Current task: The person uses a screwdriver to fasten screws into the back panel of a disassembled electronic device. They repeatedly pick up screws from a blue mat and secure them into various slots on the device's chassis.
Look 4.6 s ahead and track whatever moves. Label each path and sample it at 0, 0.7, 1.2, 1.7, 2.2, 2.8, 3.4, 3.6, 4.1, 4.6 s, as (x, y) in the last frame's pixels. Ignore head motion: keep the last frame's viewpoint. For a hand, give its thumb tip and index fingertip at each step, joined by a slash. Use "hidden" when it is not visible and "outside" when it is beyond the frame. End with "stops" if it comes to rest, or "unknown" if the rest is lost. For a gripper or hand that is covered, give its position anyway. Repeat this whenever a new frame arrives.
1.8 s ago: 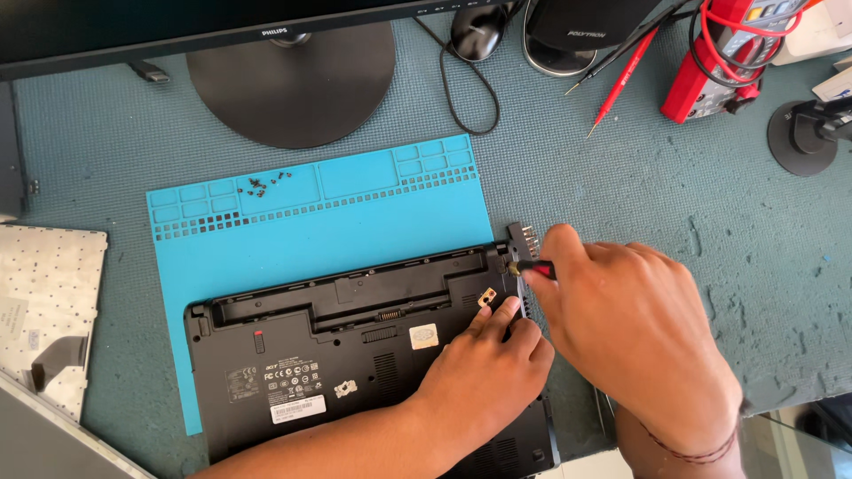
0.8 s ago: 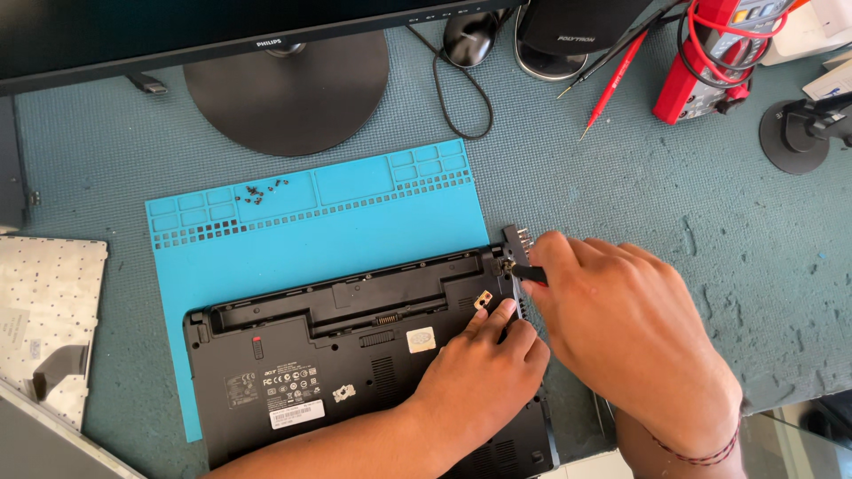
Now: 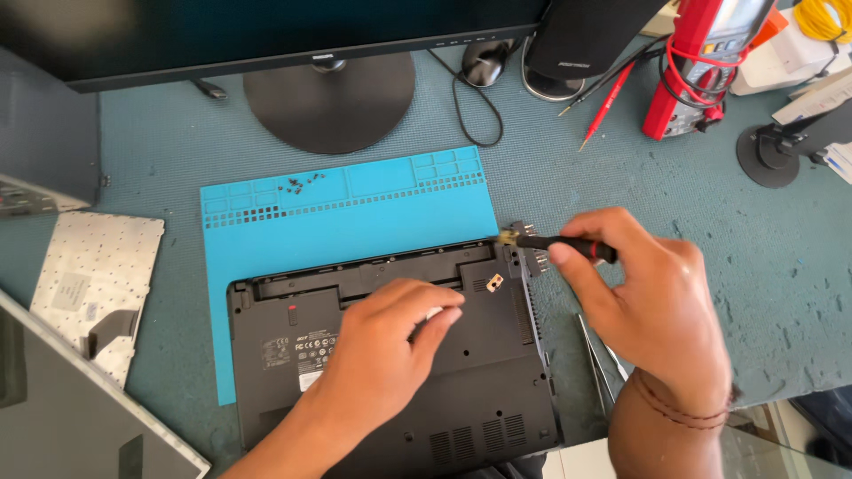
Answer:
black and red screwdriver: (549, 243) (503, 280) (498, 277) (591, 219) (576, 212) (557, 217) (546, 223) (545, 224) (556, 224) (557, 229)
left hand: (454, 312)/(459, 302) (415, 295)/(418, 287) (417, 288)/(419, 286) (491, 341)/(484, 300) (532, 368)/(529, 290) stops
right hand: (561, 249)/(573, 239) (539, 272)/(535, 266) (520, 271)/(527, 259) (599, 221)/(648, 192) (568, 218)/(586, 183) (553, 223)/(562, 193) (550, 226)/(553, 202) (537, 230)/(557, 203) (522, 209)/(543, 210) (528, 215)/(561, 231)

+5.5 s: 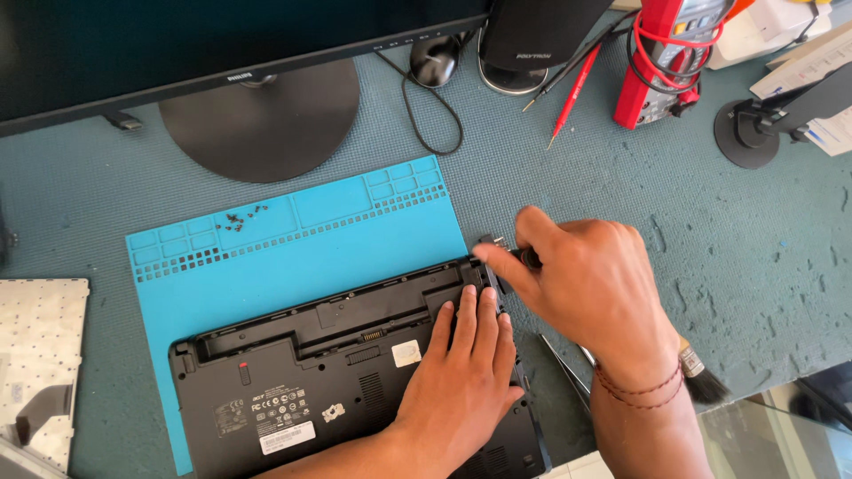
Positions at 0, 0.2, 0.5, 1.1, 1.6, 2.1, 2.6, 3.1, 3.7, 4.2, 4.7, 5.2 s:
left hand: (519, 391)/(504, 315) (520, 392)/(504, 316) (520, 391)/(505, 315) (520, 391)/(505, 316) (520, 391)/(505, 316) (521, 392)/(505, 316) (520, 390)/(505, 315) (521, 391)/(505, 315) (521, 391)/(506, 315) (519, 391)/(504, 315) (517, 394)/(505, 315) (424, 441)/(403, 349)
right hand: (484, 253)/(548, 257) (501, 256)/(519, 231) (510, 248)/(551, 250) (514, 260)/(529, 226) (519, 263)/(529, 256) (510, 254)/(554, 260) (512, 275)/(529, 234) (521, 269)/(543, 257) (516, 262)/(537, 244) (512, 263)/(537, 252) (510, 267)/(539, 247) (505, 266)/(534, 257)

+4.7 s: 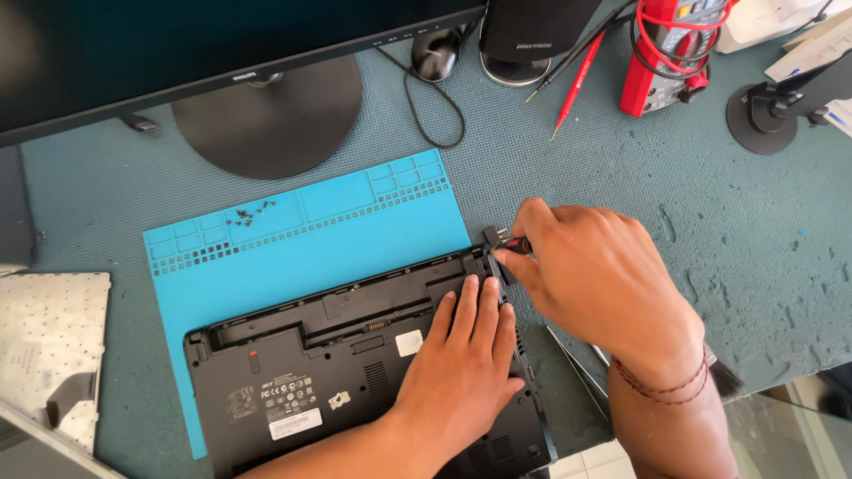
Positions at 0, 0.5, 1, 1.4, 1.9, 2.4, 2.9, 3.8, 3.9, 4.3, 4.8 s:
black and red screwdriver: (516, 245) (524, 245) (382, 342) (365, 350) (367, 350) (360, 358) (356, 368) (394, 357) (391, 359) (393, 354) (377, 332)
left hand: (520, 384)/(506, 304) (425, 427)/(404, 339) (328, 384)/(322, 331) (311, 372)/(304, 353) (305, 369)/(299, 366) (293, 372)/(291, 368) (289, 363)/(288, 357) (302, 390)/(281, 365) (310, 386)/(294, 374) (311, 388)/(287, 386) (290, 398)/(269, 365)
right hand: (508, 256)/(538, 235) (502, 254)/(531, 244) (405, 354)/(406, 335) (401, 354)/(400, 350) (401, 352)/(400, 346) (391, 362)/(390, 347) (387, 376)/(387, 359) (426, 358)/(427, 343) (425, 360)/(423, 343) (424, 338)/(415, 336) (404, 331)/(440, 291)

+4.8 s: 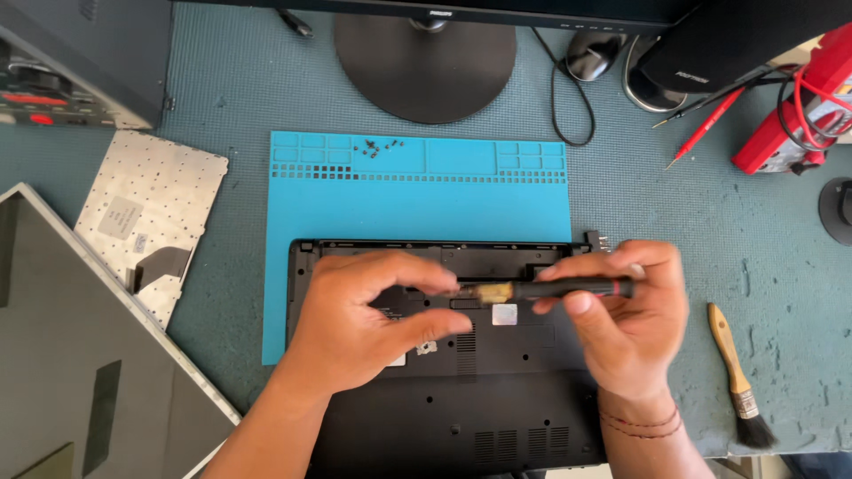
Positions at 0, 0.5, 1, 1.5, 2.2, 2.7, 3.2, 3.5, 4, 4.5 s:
black and red screwdriver: (535, 289) (467, 302) (441, 303) (433, 308) (418, 308) (425, 311) (422, 315) (430, 311) (437, 319) (444, 312)
left hand: (467, 323)/(449, 286) (402, 321)/(412, 267) (401, 318)/(412, 276) (402, 320)/(411, 264) (404, 321)/(410, 265) (404, 320)/(411, 264) (402, 319)/(408, 263) (405, 321)/(409, 265) (405, 321)/(407, 256) (407, 322)/(401, 244)
right hand: (575, 294)/(616, 267) (462, 308)/(475, 275) (436, 313)/(441, 282) (430, 318)/(431, 287) (417, 320)/(425, 297) (433, 333)/(423, 294) (420, 320)/(454, 327) (440, 325)/(430, 295) (434, 325)/(454, 319) (422, 316)/(477, 318)

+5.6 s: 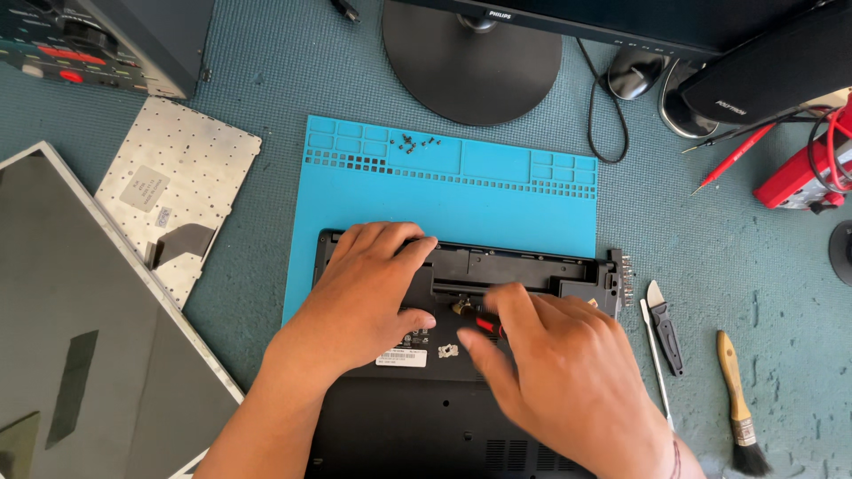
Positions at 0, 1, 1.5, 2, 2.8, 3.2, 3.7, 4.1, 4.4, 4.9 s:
black and red screwdriver: (485, 321) (478, 321) (476, 323) (477, 324) (477, 324) (486, 320) (474, 318) (514, 306) (527, 306) (520, 319)
left hand: (431, 322)/(434, 243) (430, 322)/(433, 244) (431, 324)/(435, 248) (430, 322)/(434, 247) (436, 324)/(450, 256) (438, 326)/(448, 258) (434, 325)/(448, 257) (467, 334)/(483, 288) (481, 323)/(501, 298) (492, 319)/(494, 317)
right hand: (466, 335)/(498, 317) (470, 332)/(496, 319) (451, 329)/(492, 316) (463, 333)/(490, 325) (458, 330)/(478, 315) (464, 319)/(502, 319) (456, 327)/(480, 312) (502, 310)/(529, 296) (550, 301)/(560, 320) (527, 330)/(523, 310)

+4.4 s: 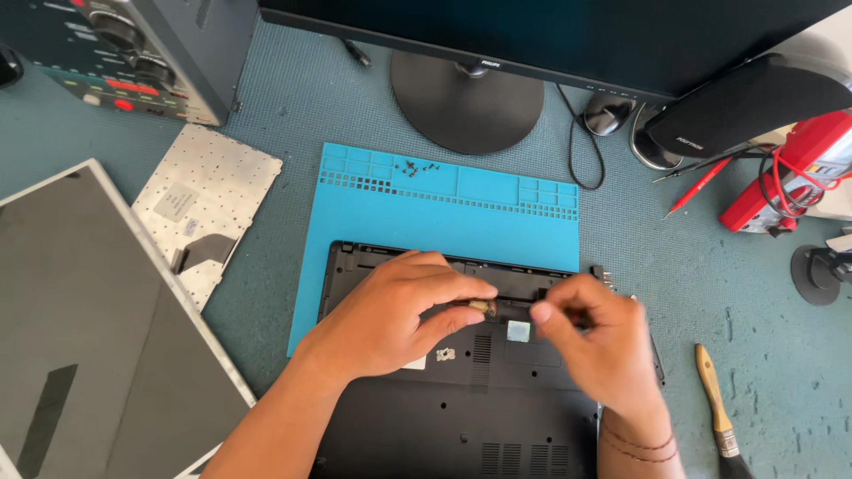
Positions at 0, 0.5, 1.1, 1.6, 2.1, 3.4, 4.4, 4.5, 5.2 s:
black and red screwdriver: (516, 309) (510, 319) (521, 325) (543, 328) (543, 337) (573, 305) (539, 256) (537, 254) (526, 270)
left hand: (476, 315)/(493, 294) (485, 314)/(488, 313) (497, 317)/(490, 325) (480, 311)/(474, 304) (489, 341)/(493, 316) (493, 320)/(492, 246) (472, 339)/(473, 277) (472, 339)/(472, 275) (474, 337)/(473, 268)
right hand: (536, 303)/(546, 321) (517, 332)/(514, 314) (524, 335)/(520, 321) (570, 339)/(558, 322) (570, 346)/(549, 329) (600, 320)/(601, 302) (531, 254)/(548, 237) (530, 252)/(544, 235) (505, 254)/(544, 274)

